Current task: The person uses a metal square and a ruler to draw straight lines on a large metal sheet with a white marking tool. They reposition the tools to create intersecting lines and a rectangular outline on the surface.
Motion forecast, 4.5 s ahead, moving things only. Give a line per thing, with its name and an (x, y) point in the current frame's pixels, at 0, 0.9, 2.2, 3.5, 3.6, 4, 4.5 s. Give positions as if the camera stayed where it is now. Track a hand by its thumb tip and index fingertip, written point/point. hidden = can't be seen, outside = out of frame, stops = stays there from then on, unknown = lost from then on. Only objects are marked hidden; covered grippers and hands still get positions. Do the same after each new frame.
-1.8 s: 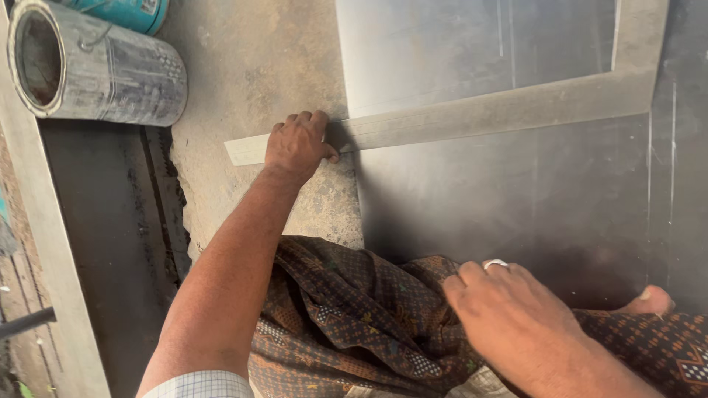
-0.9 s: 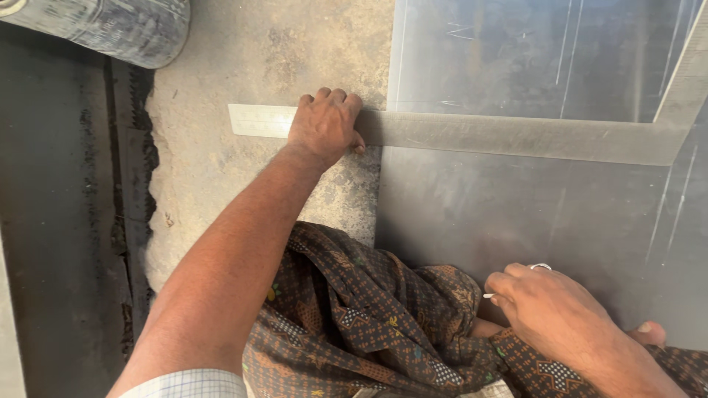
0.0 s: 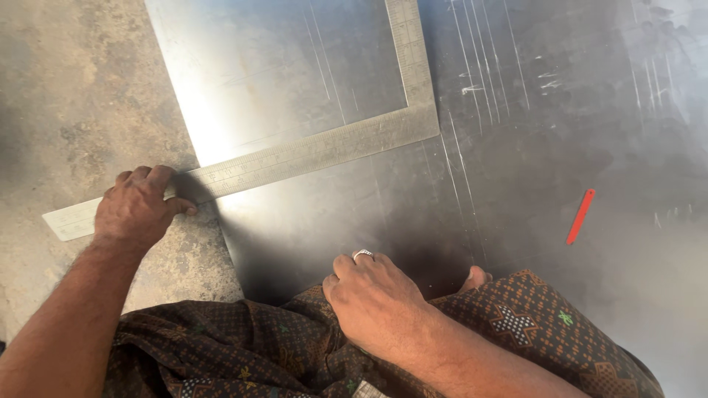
steel L-shaped framing square: (301, 156) (306, 155) (277, 166) (309, 158) (311, 157) (306, 157) (299, 159)
left hand: (194, 211)/(167, 180) (200, 209)/(173, 180) (197, 204)/(172, 175) (195, 227)/(176, 186) (192, 227)/(175, 183) (200, 224)/(172, 182) (203, 218)/(182, 178)
right hand: (346, 294)/(349, 296) (352, 296)/(344, 292) (309, 264)/(310, 252) (302, 262)/(307, 252) (301, 261)/(306, 253) stops

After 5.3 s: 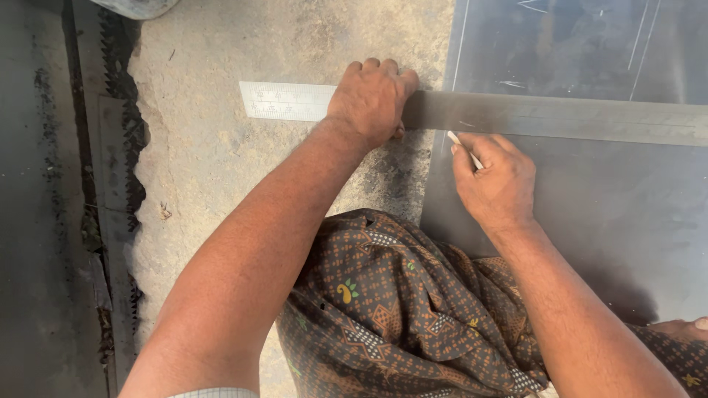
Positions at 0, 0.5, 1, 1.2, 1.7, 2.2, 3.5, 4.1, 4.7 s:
steel L-shaped framing square: (542, 116) (536, 113) (535, 113) (533, 113) (532, 113) (531, 114) (539, 114) (528, 115) (524, 114)
white chalk stick: (465, 149) (459, 144) (458, 159) (462, 142) (447, 136) (471, 177) hidden (477, 148) (473, 154)
left hand: (400, 132)/(395, 88) (400, 130)/(400, 87) (400, 126)/(401, 86) (401, 125)/(400, 87) (401, 126)/(399, 87) (399, 132)/(398, 85) (390, 130)/(381, 91) stops
right hand: (457, 147)/(458, 138) (451, 143)/(452, 134) (456, 162)/(460, 156) (455, 143)/(456, 130) (447, 142)/(448, 133) (472, 184)/(474, 172) (660, 138)/(662, 127) (477, 157)/(477, 141) (471, 161)/(472, 154)

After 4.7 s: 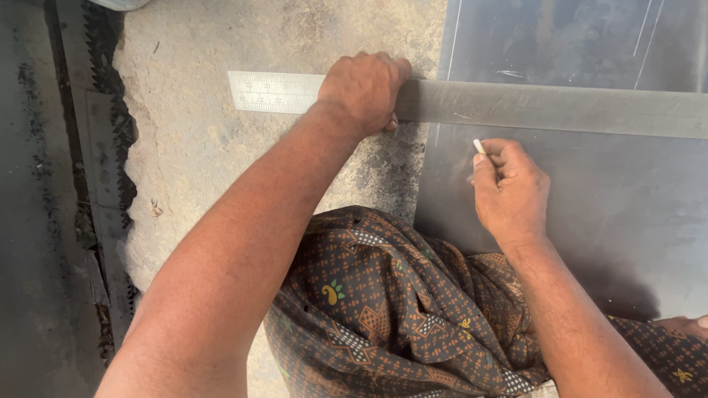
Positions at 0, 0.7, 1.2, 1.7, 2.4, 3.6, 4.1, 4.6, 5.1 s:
steel L-shaped framing square: (537, 107) (537, 109) (540, 107) (533, 107) (527, 108) (541, 111) (526, 109) stops
white chalk stick: (481, 149) (477, 142) (480, 135) (473, 131) (480, 139) hidden outside outside outside
left hand: (393, 127)/(388, 81) (395, 127)/(392, 80) (395, 127)/(393, 80) (395, 124)/(393, 80) (395, 124)/(394, 78) (396, 122)/(386, 83) (382, 119)/(369, 76) stops
right hand: (480, 156)/(481, 149) (477, 149)/(477, 151) (477, 141)/(479, 147) (476, 134)/(481, 141) (474, 140)/(478, 144) outside/(705, 125) outside outside outside/(706, 130)

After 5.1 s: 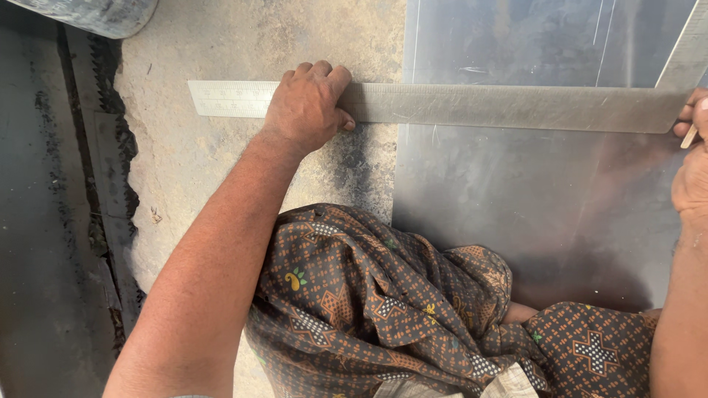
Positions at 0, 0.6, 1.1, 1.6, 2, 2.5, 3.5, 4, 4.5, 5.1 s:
steel L-shaped framing square: (487, 106) (487, 104) (461, 104) (436, 101) (437, 102) (441, 104) (443, 106) (442, 106) (456, 103) (449, 102)
white chalk stick: (691, 134) (694, 133) outside (692, 141) (650, 137) (651, 134) (649, 137) (681, 111) (686, 121) (672, 120)
right hand: (698, 106)/(686, 107) (693, 108)/(688, 111) outside (690, 149)/(695, 147) (654, 143)/(648, 150) (652, 142)/(647, 151) (650, 142)/(646, 150) (680, 117)/(675, 118) (685, 110)/(683, 108) (670, 115)/(662, 112)

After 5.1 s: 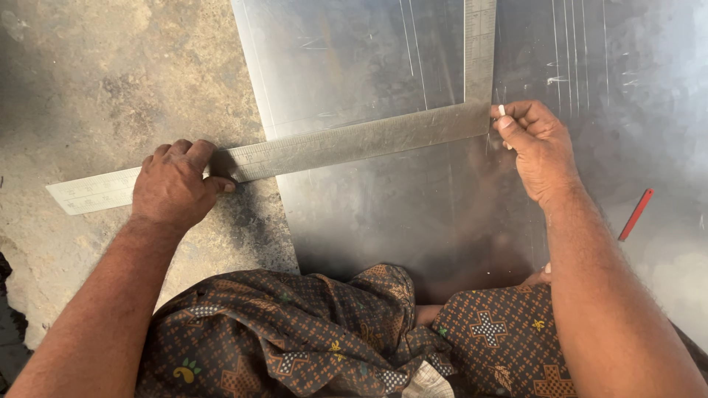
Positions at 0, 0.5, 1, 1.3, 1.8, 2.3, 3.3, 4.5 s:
steel L-shaped framing square: (326, 147) (324, 147) (328, 146) (341, 141) (356, 144) (359, 143) (363, 143) (350, 141)
white chalk stick: (504, 122) (505, 124) (511, 125) (529, 117) (533, 113) (535, 112) (535, 115) (485, 140)
right hand: (501, 118)/(496, 116) (501, 119)/(501, 116) (510, 114)/(508, 114) (528, 105)/(527, 106) (534, 98)/(531, 102) (535, 97)/(530, 100) (535, 101)/(531, 103) (484, 143)/(488, 152)

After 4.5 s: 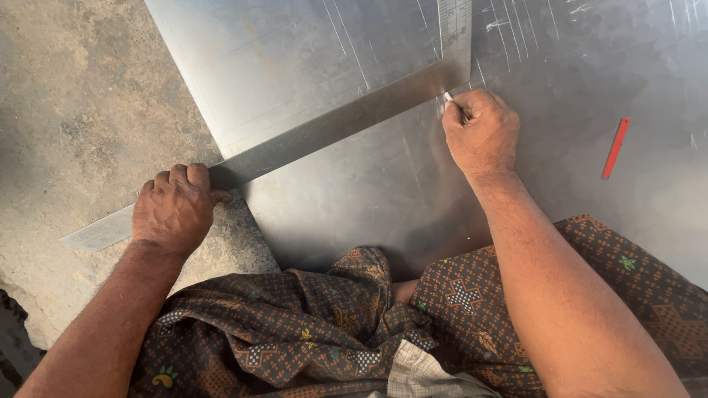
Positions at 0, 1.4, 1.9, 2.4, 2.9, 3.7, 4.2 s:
steel L-shaped framing square: (321, 130) (320, 131) (322, 132) (322, 131) (324, 132) (336, 127) (326, 131)
left hand: (226, 195)/(189, 181) (227, 195)/(189, 180) (227, 197)/(191, 183) (227, 195)/(191, 183) (228, 196)/(192, 181) (234, 192)/(202, 179) (239, 193)/(203, 177)

